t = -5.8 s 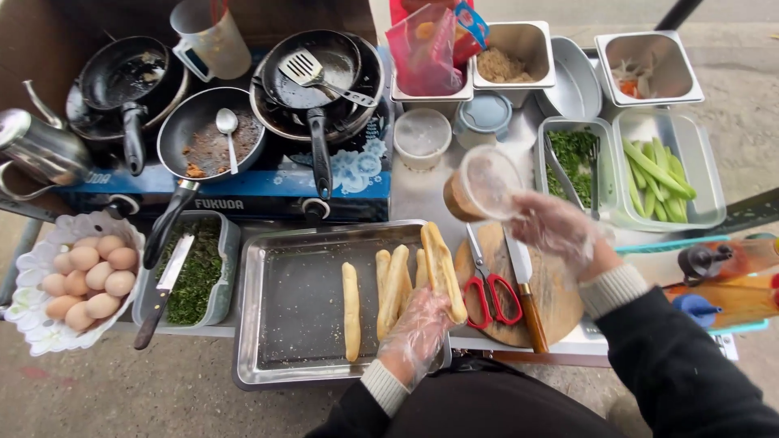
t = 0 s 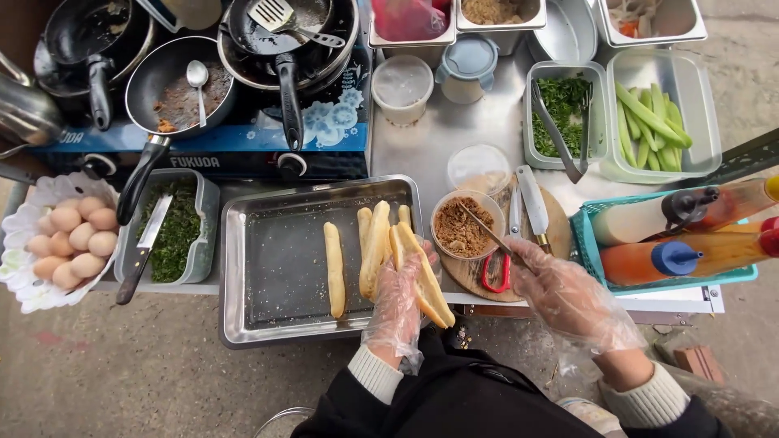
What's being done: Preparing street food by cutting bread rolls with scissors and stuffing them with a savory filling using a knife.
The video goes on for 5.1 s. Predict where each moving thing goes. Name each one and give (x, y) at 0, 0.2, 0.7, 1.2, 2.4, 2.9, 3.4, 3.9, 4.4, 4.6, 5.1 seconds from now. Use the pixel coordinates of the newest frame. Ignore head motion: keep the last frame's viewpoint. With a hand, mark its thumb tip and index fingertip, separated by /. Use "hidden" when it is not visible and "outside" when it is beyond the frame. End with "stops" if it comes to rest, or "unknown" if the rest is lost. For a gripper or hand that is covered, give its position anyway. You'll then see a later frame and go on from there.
split bread roll: (421, 275) (430, 261) (435, 257) (434, 251) (430, 249) (436, 247) (432, 243) (431, 224) (435, 246) (441, 245) (443, 245)
narrow wooden-handled spreading knife: (499, 240) (498, 237) (486, 258) (476, 247) (502, 243) (498, 248) (485, 255) (461, 267) (501, 239) (502, 244) (514, 256)
left hand: (424, 245)/(412, 239) (428, 237)/(423, 228) (434, 230)/(439, 220) (435, 224)/(432, 218) (437, 240)/(426, 217) (457, 243)/(424, 218) (439, 236)/(430, 213) (418, 205)/(420, 191) (444, 213)/(428, 214) (449, 218)/(434, 214) (436, 219)/(448, 218)
right hand: (517, 278)/(502, 241) (510, 267)/(497, 237) (493, 276)/(485, 259) (489, 281)/(481, 249) (514, 278)/(509, 245) (507, 268)/(500, 250) (501, 281)/(489, 260) (469, 299)/(460, 258) (517, 265)/(508, 240) (523, 265)/(508, 245) (543, 275)/(521, 257)

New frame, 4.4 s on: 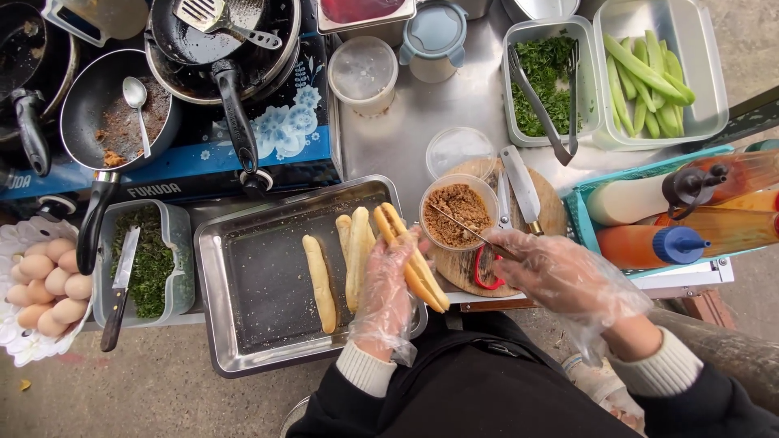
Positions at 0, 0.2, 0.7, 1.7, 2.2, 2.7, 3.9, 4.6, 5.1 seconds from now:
split bread roll: (411, 257) (418, 255) (420, 255) (409, 236) (425, 230) (414, 228) (401, 238) (396, 232) (399, 232)
narrow wooden-handled spreading knife: (482, 238) (483, 246) (497, 258) (468, 293) (467, 275) (451, 245) (487, 246) (489, 252) (495, 239)
left hand: (415, 224)/(403, 219) (421, 229)/(409, 219) (408, 230)/(423, 223) (374, 203)/(386, 202) (437, 254)/(424, 206) (442, 260)/(416, 219) (430, 265)/(409, 231) (420, 256)/(411, 234) (426, 259)/(409, 228)
right hand: (501, 267)/(490, 237) (506, 269)/(490, 245) (527, 279)/(505, 255) (499, 342)/(479, 291) (481, 316)/(466, 261) (439, 281)/(454, 258) (523, 274)/(494, 247) (533, 267)/(508, 262) (511, 252)/(502, 245)

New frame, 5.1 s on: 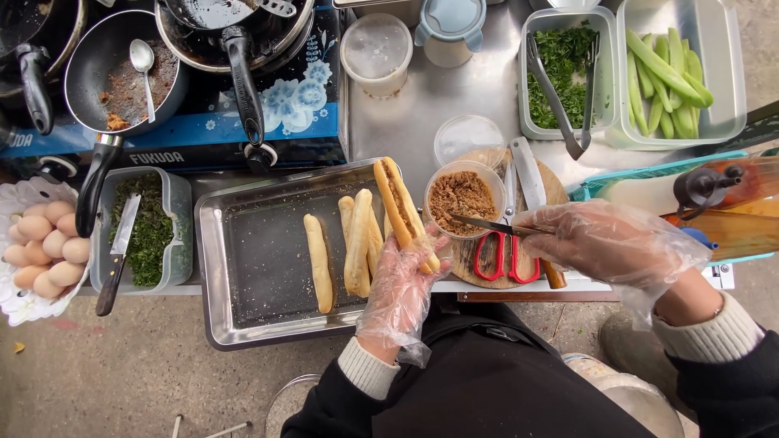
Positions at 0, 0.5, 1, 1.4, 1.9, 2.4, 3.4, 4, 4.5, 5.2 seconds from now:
split bread roll: (405, 214) (405, 215) (410, 177) (419, 155) (398, 158) (385, 162) (371, 180) (399, 216) stops
narrow wooden-handled spreading knife: (503, 227) (502, 246) (496, 242) (498, 226) (476, 225) (464, 231) (500, 245) (486, 239) (496, 244) (493, 239)
left hand: (431, 243)/(416, 212) (428, 245)/(417, 217) (444, 232)/(427, 186) (451, 216)/(433, 173) (413, 151)/(422, 150) (387, 158)/(398, 154) (371, 170)/(379, 165) (398, 207)/(411, 205) stops
right hand: (519, 241)/(509, 234) (539, 259)/(512, 248) (542, 266)/(513, 253) (534, 260)/(518, 239) (522, 275)/(498, 234) (541, 257)/(495, 238) (515, 294)/(502, 245) (509, 266)/(497, 248) (534, 264)/(515, 254) (527, 257)/(508, 248)

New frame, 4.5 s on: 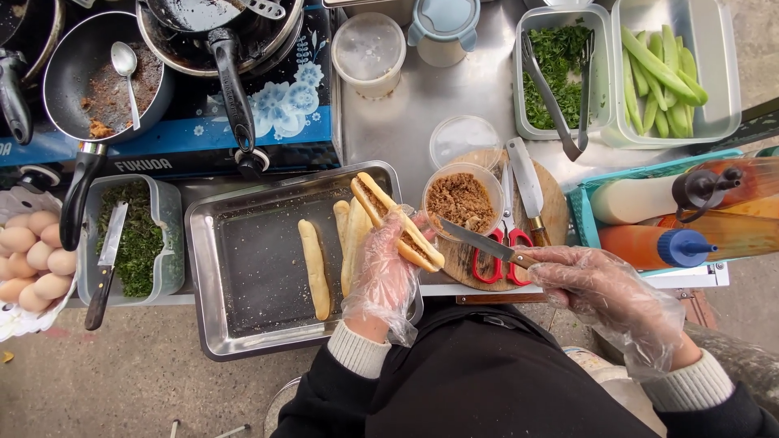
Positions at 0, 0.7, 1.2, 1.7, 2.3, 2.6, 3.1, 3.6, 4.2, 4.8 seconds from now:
split bread roll: (398, 221) (398, 222) (374, 203) (365, 188) (376, 178) (391, 158) (407, 106) (532, 8) outside outside
narrow wooden-handled spreading knife: (494, 248) (492, 243) (481, 260) (463, 250) (480, 267) (478, 241) (502, 212) (560, 224) (582, 210) (508, 219)
left hand: (396, 212)/(407, 209) (396, 212)/(408, 208) (369, 196)/(381, 192) (364, 182)/(376, 180) (375, 169)/(386, 168) (376, 168)/(397, 144) (402, 111)/(420, 111) outside (502, 9)/(499, 7) (361, 239)/(346, 213)
right hand: (534, 268)/(514, 257) (527, 262)/(506, 252) (536, 284)/(508, 265) (544, 313)/(489, 284) (500, 303)/(484, 253) (494, 281)/(488, 236) (542, 269)/(525, 232) (576, 288)/(571, 246) (610, 280)/(607, 240) (555, 271)/(533, 234)

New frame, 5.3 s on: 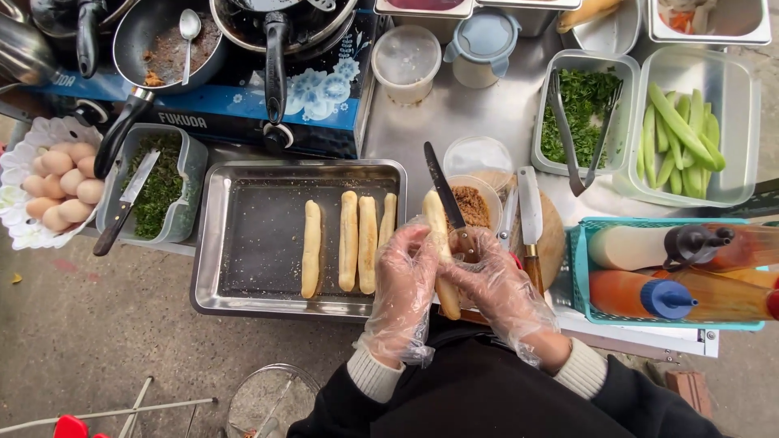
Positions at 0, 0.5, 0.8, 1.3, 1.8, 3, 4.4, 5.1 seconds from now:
pale split bread roll: (441, 253) (447, 272) (446, 268) (406, 263) (392, 233) (409, 252) (401, 244) (403, 246)
narrow wooden-handled spreading knife: (453, 209) (463, 214) (457, 222) (500, 217) (492, 236) (486, 241) (483, 247) (491, 247)
left hand: (435, 238)/(430, 223) (431, 241)/(421, 202) (446, 235)/(434, 214) (399, 239)/(407, 234) (394, 209)/(399, 200) (404, 224)/(404, 207) (392, 217)/(401, 207) (399, 225)/(397, 209)
right hand: (422, 250)/(439, 245) (449, 272)/(446, 257) (451, 264)/(449, 260) (495, 261)/(483, 250) (505, 276)/(509, 244) (501, 261)/(492, 241) (505, 269)/(492, 245) (516, 274)/(506, 250)

